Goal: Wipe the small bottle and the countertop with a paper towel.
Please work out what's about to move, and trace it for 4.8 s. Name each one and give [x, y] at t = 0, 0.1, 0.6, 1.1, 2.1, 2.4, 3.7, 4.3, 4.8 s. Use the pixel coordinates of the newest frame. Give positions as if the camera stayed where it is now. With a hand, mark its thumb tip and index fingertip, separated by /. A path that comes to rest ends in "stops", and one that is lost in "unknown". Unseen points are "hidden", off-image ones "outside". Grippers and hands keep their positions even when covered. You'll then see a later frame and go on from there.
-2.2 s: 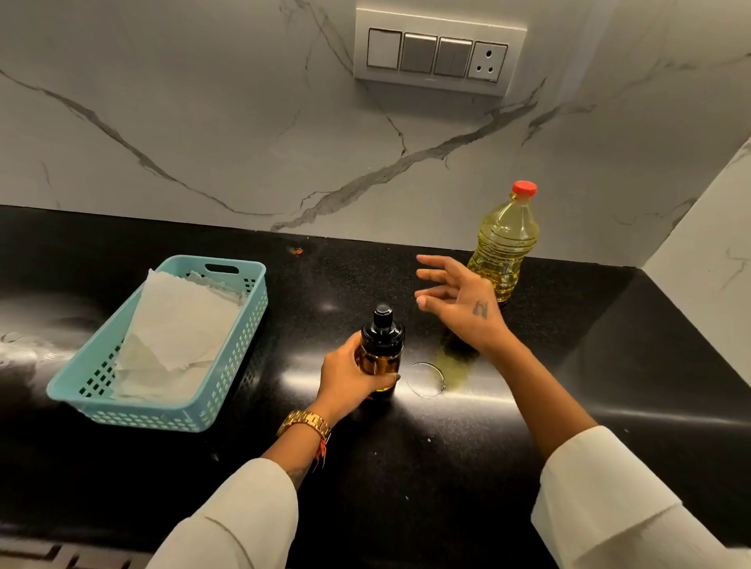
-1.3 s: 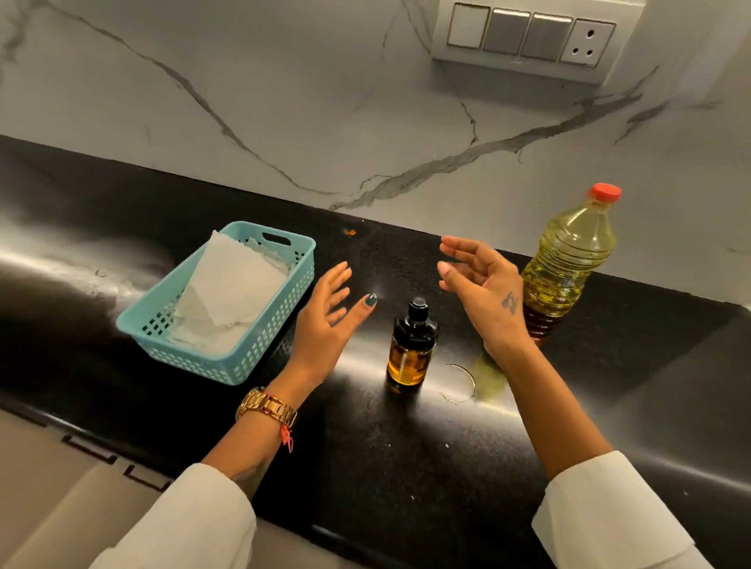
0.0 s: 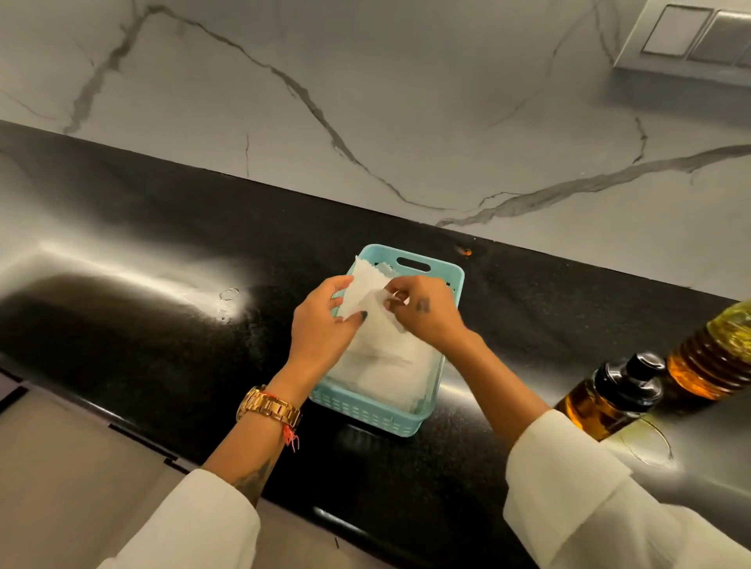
white paper towel: [371, 297] [387, 297] [523, 290] [697, 337] outside [736, 371] [708, 366] [687, 379] [672, 385]
left hand: [367, 309]/[352, 277] [387, 311]/[372, 274] [508, 264]/[511, 238] [692, 312]/[706, 291] outside [656, 371]/[647, 320] [649, 391]/[646, 373] [647, 385]/[655, 358] [633, 380]/[666, 349]
right hand: [388, 298]/[384, 290] [405, 282]/[401, 273] [562, 280]/[552, 257] [699, 327]/[688, 315] [741, 378]/outside [731, 373]/[747, 346] [699, 360]/[708, 342] [667, 383]/[686, 368] [657, 386]/[655, 368]

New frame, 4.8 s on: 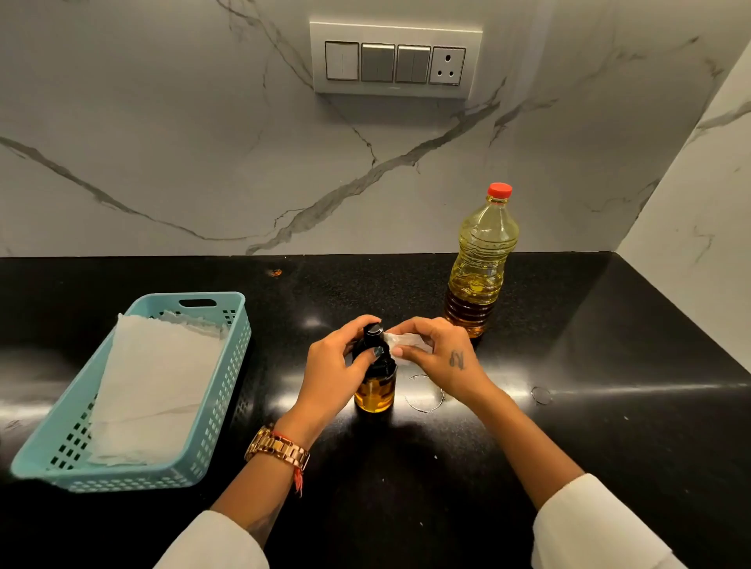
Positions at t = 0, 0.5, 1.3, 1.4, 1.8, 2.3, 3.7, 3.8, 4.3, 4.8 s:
white paper towel: [404, 344] [402, 340] [401, 337] [402, 340] [400, 335] [391, 318] [410, 342] [412, 353] [415, 378] [408, 376]
left hand: [374, 350]/[381, 317] [370, 348]/[379, 312] [371, 350]/[380, 318] [372, 349]/[380, 317] [370, 349]/[378, 317] [386, 344]/[379, 318] [395, 345]/[390, 309] [393, 345]/[390, 312] [389, 346]/[392, 310] [383, 342]/[390, 307]
right hand: [391, 348]/[389, 334] [398, 337]/[394, 328] [396, 336]/[382, 320] [402, 337]/[388, 323] [393, 330]/[381, 315] [389, 321]/[384, 308] [410, 348]/[412, 345] [412, 359]/[416, 355] [412, 377]/[407, 353] [404, 377]/[407, 355]

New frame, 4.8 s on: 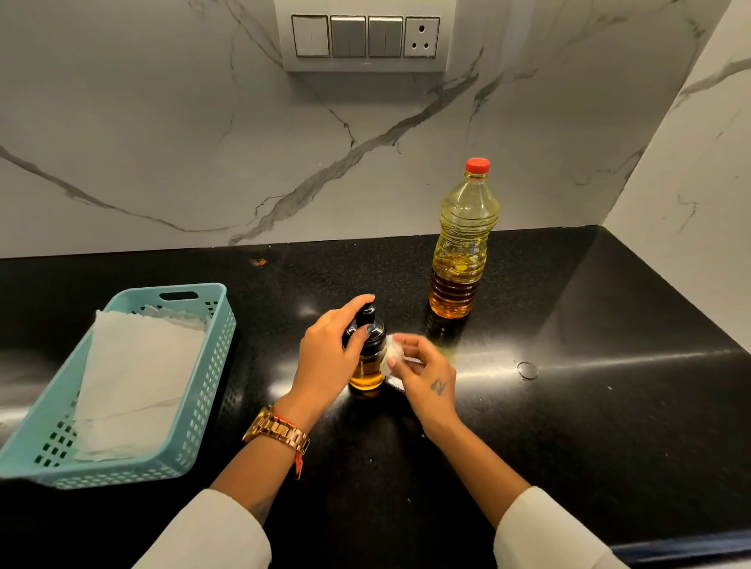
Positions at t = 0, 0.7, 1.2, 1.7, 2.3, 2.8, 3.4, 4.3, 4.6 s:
white paper towel: [392, 358] [392, 324] [393, 332] [390, 340] [383, 363] [384, 366] [387, 353] stops
left hand: [364, 325]/[370, 289] [379, 337]/[372, 293] [375, 337]/[371, 289] [367, 335]/[373, 291] [375, 333]/[370, 290] [377, 335]/[374, 291] [370, 336]/[366, 289] [369, 332]/[363, 289] [361, 337]/[357, 289]
right hand: [388, 359]/[390, 337] [388, 336]/[386, 316] [388, 345]/[384, 327] [386, 348]/[380, 325] [381, 372]/[377, 348] [380, 372]/[378, 348] [387, 353]/[379, 332] [386, 360]/[374, 337] [387, 363]/[376, 332]

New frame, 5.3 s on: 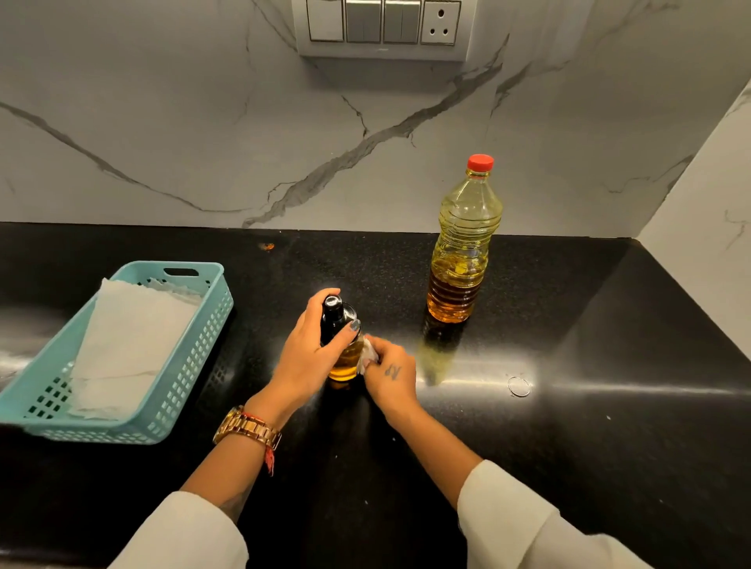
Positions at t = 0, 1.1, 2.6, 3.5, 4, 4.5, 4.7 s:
small oil bottle with black cap: [340, 340] [336, 337] [343, 334] [346, 284] [355, 288] [353, 294] [356, 295]
white paper towel: [367, 354] [366, 338] [370, 329] [357, 342] [375, 337] [392, 333] [399, 337]
left hand: [357, 325]/[342, 287] [359, 360]/[336, 315] [363, 368]/[346, 315] [373, 316]/[345, 266] [382, 326]/[355, 276] [382, 329]/[355, 280] [384, 329]/[357, 282]
right hand: [367, 353]/[351, 346] [370, 342]/[352, 318] [376, 326]/[356, 311] [354, 346]/[348, 316] [360, 334]/[350, 309] [389, 339]/[387, 315] [368, 333]/[364, 310]

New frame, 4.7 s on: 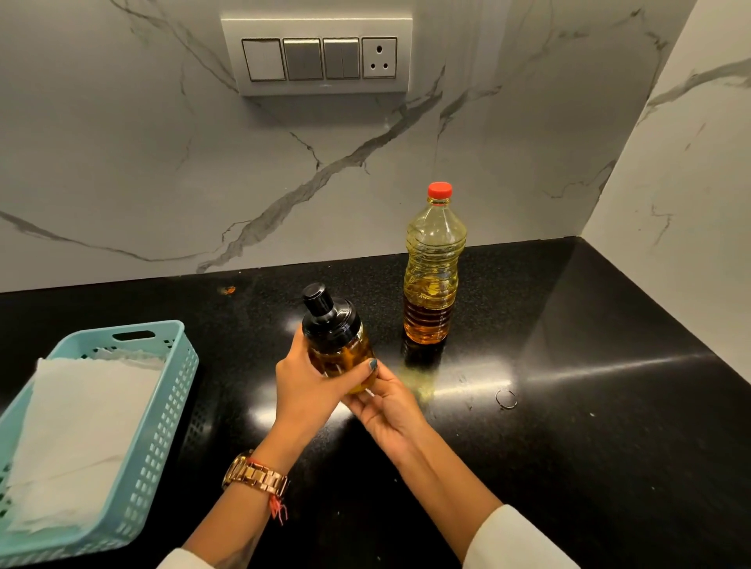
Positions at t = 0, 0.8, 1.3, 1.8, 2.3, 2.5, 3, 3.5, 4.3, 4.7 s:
small oil bottle with black cap: [337, 338] [343, 341] [366, 319] stops
white paper towel: [385, 372] [415, 386] [447, 392] [426, 400] [372, 414] [376, 418] [336, 393] [316, 413] [309, 374] [315, 354]
left hand: [370, 368]/[336, 323] [371, 361]/[344, 328] [390, 338]/[363, 306] [375, 348]/[338, 317] [366, 421]/[371, 405] [368, 430]/[370, 410] [328, 435]/[320, 393] [325, 428]/[315, 387] [311, 422]/[292, 387] [292, 418]/[285, 383]
right hand: [353, 372]/[346, 350] [412, 396]/[408, 380] [463, 415]/[447, 384] [439, 395]/[431, 386] [366, 437]/[361, 396] [383, 423]/[360, 396] [346, 401]/[338, 383] [331, 423]/[316, 416] [323, 384]/[309, 366] [324, 362]/[315, 350]

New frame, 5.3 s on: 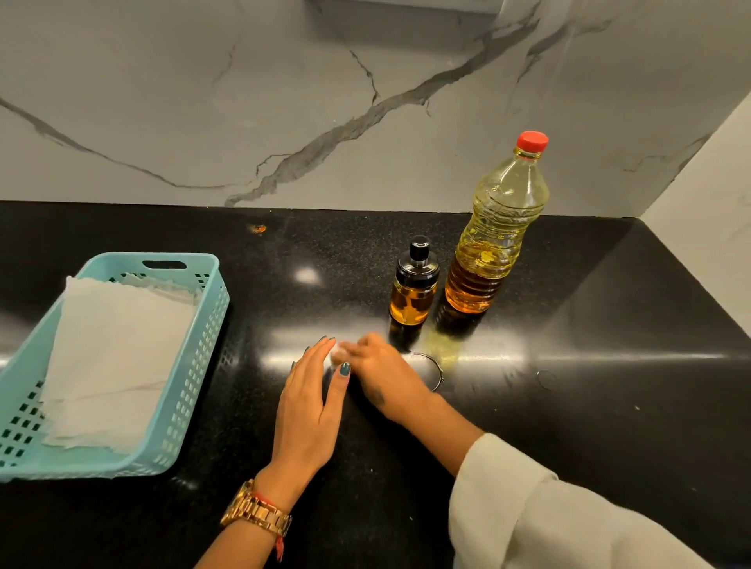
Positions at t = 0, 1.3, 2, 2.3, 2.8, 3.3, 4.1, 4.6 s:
white paper towel: [338, 353] [394, 379] [452, 354] [440, 384] [463, 357] [464, 335] [495, 362] [497, 373]
left hand: [344, 368]/[335, 335] [389, 380]/[373, 341] [394, 382]/[378, 342] [395, 380]/[382, 342] [394, 380]/[381, 343] [414, 388]/[400, 350] [420, 388]/[402, 349] [419, 390]/[407, 349]
right hand: [358, 369]/[336, 351] [408, 396]/[395, 380] [470, 356]/[448, 343] [465, 388]/[457, 378] [470, 367]/[462, 351] [480, 354]/[458, 331] [514, 374]/[488, 360] [514, 387]/[498, 372]

